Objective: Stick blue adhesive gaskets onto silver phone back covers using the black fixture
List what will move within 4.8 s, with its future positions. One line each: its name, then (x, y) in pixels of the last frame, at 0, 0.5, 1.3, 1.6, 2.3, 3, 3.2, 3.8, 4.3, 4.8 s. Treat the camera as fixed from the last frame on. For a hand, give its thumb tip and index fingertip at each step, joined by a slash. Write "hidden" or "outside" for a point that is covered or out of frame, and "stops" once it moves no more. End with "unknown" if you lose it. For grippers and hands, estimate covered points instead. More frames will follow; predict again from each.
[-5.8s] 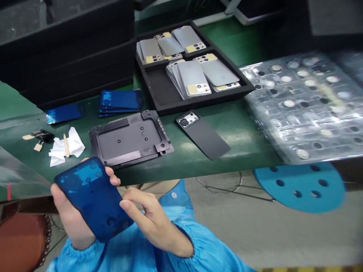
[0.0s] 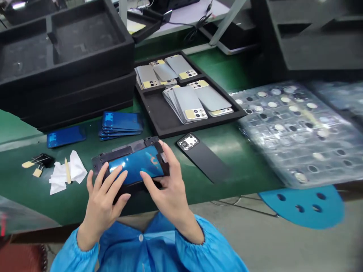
silver phone back cover with black inside: (202, 157) (209, 160) (212, 158) (167, 205) (165, 226) (170, 229) (169, 229) (165, 226) (164, 226) (198, 217)
left hand: (123, 190)/(125, 172) (126, 194)/(119, 170) (157, 211)/(165, 195) (166, 203)/(124, 171) (158, 205)/(132, 172) (156, 204)/(139, 176) (154, 203)/(138, 176) (148, 202)/(134, 176) (147, 201)/(134, 176) (130, 212)/(126, 190)
right hand: (145, 172)/(162, 143) (212, 167)/(220, 153) (215, 172)/(235, 161) (188, 239)/(221, 220) unknown

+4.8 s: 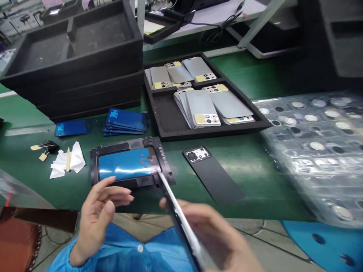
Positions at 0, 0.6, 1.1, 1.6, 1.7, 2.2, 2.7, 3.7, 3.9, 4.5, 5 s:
silver phone back cover with black inside: (181, 223) (131, 165) (130, 167) (130, 168) (130, 168) (130, 168) (130, 168) (130, 168) (132, 169) (127, 167) (126, 166)
left hand: (108, 200)/(110, 180) (96, 160)/(92, 152) (102, 167)/(96, 155) (103, 168)/(97, 157) (103, 168)/(97, 157) (103, 168)/(98, 156) (103, 168)/(97, 154) (105, 168)/(100, 156) (105, 169)/(100, 158) (103, 167)/(91, 152) (101, 164)/(87, 150)
right hand: (186, 271)/(169, 212) (148, 173)/(139, 148) (143, 175)/(137, 150) (142, 176)/(139, 153) (142, 176)/(139, 152) (143, 175)/(139, 154) (143, 176)/(140, 155) (142, 175)/(139, 154) (144, 175)/(140, 153) (142, 172)/(132, 139) (140, 188)/(142, 158)

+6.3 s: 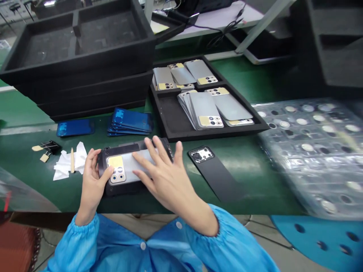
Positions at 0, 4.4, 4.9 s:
silver phone back cover with black inside: (135, 166) hidden (121, 222)
right hand: (133, 168)/(133, 154) (144, 270)/(139, 271) (131, 240)/(141, 219)

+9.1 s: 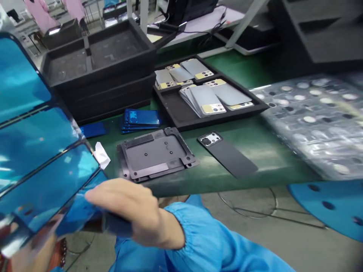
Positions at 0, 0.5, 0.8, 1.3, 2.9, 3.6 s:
blue adhesive gasket: (88, 208) (158, 149) (155, 149) (156, 151) (165, 142) hidden
silver phone back cover with black inside: (227, 155) (227, 155) (227, 155) (228, 149) (197, 193) (161, 150)
right hand: (104, 204)/(84, 199) (162, 148)/(189, 122) (166, 149)/(174, 129) (220, 155)/(233, 142) (257, 242)/(197, 199) (174, 158)/(168, 144)

